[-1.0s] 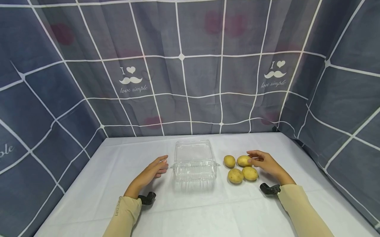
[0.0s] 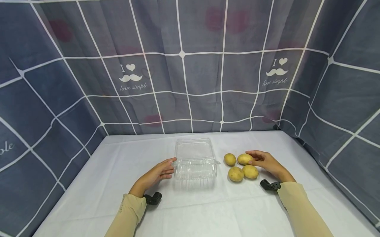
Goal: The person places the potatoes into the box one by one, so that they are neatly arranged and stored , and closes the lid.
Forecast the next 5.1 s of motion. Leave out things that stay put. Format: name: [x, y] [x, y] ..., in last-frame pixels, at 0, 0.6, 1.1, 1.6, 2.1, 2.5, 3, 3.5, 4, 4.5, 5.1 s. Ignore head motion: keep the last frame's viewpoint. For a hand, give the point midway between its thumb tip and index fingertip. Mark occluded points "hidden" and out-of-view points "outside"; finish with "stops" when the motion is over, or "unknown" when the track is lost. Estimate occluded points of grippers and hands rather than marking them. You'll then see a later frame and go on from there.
yellow oval potato: [245, 159] [245, 159] [246, 159] [247, 158] [249, 154] [247, 153] [244, 152] [240, 152] [236, 153] [231, 155] [223, 157]
left hand: [172, 162] [173, 162] [173, 164] [174, 166] [175, 168] stops
right hand: [247, 158] [247, 159] [247, 159] [248, 157] [250, 153] [249, 153] [247, 152] [243, 152] [238, 153] [233, 154] [225, 157]

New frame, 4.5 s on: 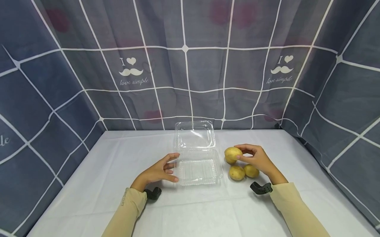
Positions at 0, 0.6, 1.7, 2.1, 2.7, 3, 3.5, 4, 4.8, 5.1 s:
yellow oval potato: [233, 153] [225, 155] [211, 158] [206, 160] [199, 163] [196, 164] [193, 166] [190, 170] [189, 174] [188, 175]
right hand: [235, 153] [227, 155] [212, 159] [207, 161] [200, 164] [197, 165] [193, 166] [190, 171] [188, 176] [188, 177]

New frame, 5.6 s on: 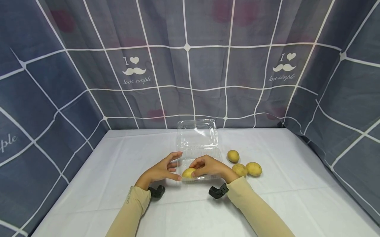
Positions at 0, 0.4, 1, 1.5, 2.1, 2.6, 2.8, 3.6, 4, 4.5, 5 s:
right hand: [189, 174] [191, 167] [200, 164] [210, 161] [227, 155] [238, 150] [242, 148] [252, 153] [253, 158] [252, 164] [252, 168]

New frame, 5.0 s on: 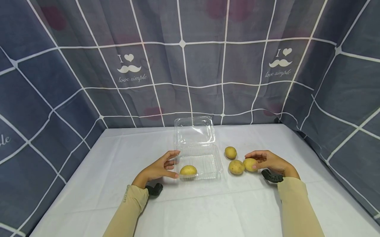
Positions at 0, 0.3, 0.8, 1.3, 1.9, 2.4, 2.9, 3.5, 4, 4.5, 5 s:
yellow oval potato: [251, 165] [251, 165] [251, 163] [251, 158] [250, 154] [247, 150] [244, 148] [237, 148] [229, 150] [225, 151] [221, 152]
right hand: [249, 164] [249, 164] [249, 163] [249, 158] [249, 153] [246, 149] [243, 147] [236, 147] [228, 148] [224, 150] [219, 152]

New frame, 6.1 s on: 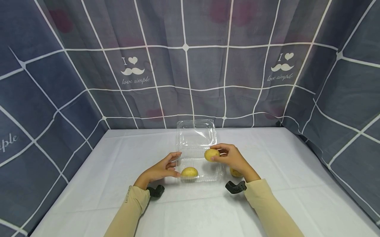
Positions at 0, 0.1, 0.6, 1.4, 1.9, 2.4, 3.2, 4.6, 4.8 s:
yellow oval potato: [212, 155] [211, 155] [204, 155] [197, 155] [194, 156] [193, 158] [189, 160] stops
right hand: [210, 155] [209, 155] [203, 155] [195, 154] [193, 155] [192, 157] [188, 160] [190, 160] [192, 159]

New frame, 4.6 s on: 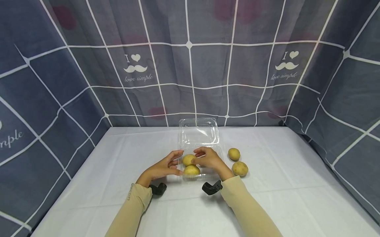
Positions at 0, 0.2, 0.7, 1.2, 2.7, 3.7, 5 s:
right hand: [192, 158] [194, 157] [197, 158] [202, 158] [233, 155] [241, 161] [241, 169]

